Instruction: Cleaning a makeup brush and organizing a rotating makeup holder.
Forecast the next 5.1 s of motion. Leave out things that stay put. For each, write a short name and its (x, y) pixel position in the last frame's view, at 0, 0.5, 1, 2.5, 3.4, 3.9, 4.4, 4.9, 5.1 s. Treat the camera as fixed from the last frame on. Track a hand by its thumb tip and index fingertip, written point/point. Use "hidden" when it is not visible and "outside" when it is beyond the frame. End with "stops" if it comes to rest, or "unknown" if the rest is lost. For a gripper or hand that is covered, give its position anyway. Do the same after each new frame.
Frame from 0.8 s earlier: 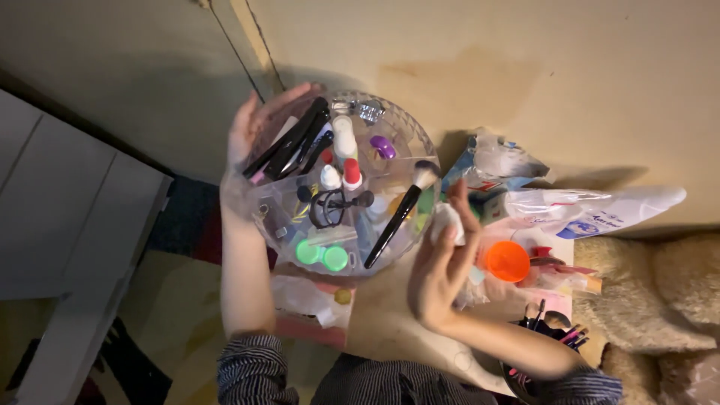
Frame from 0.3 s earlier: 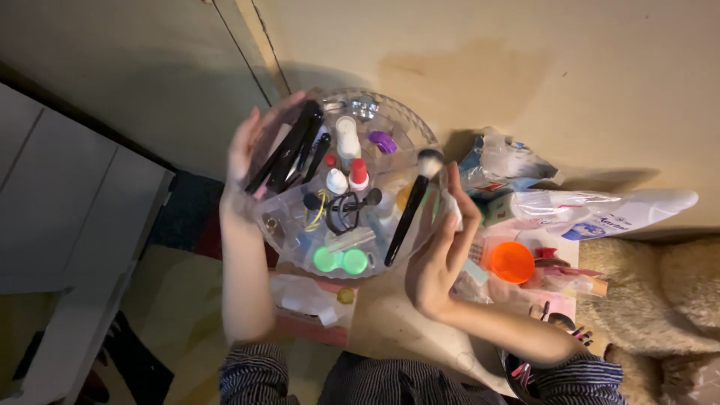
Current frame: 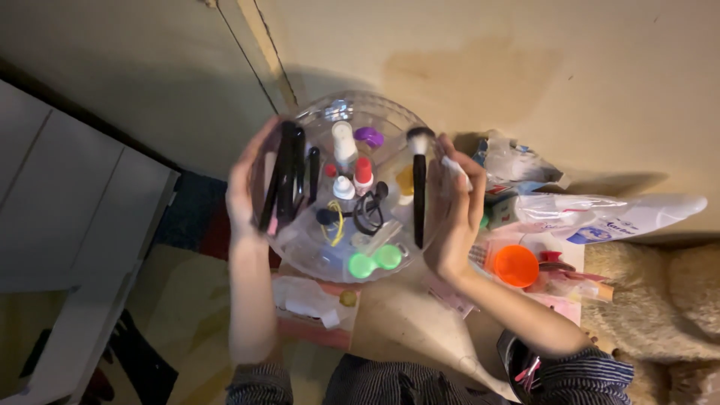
crumpled white wipe: (454, 170) (466, 146) (481, 195) (475, 195) (436, 271) (437, 255) (457, 212) (457, 209) (470, 212)
left hand: (246, 154)/(273, 121) (231, 220)/(240, 184) (190, 182)/(210, 154) (256, 252)/(246, 212) (217, 109)/(286, 100) (228, 123)/(289, 113) (230, 188)/(228, 156) (271, 274)/(216, 253) (199, 231)/(164, 207)
right hand: (463, 176)/(453, 158) (479, 143)/(468, 130) (493, 202)/(499, 175) (491, 197)/(496, 184) (449, 268)/(454, 223) (450, 256)/(457, 212) (472, 212)/(473, 175) (470, 210)/(474, 174) (481, 216)/(496, 174)

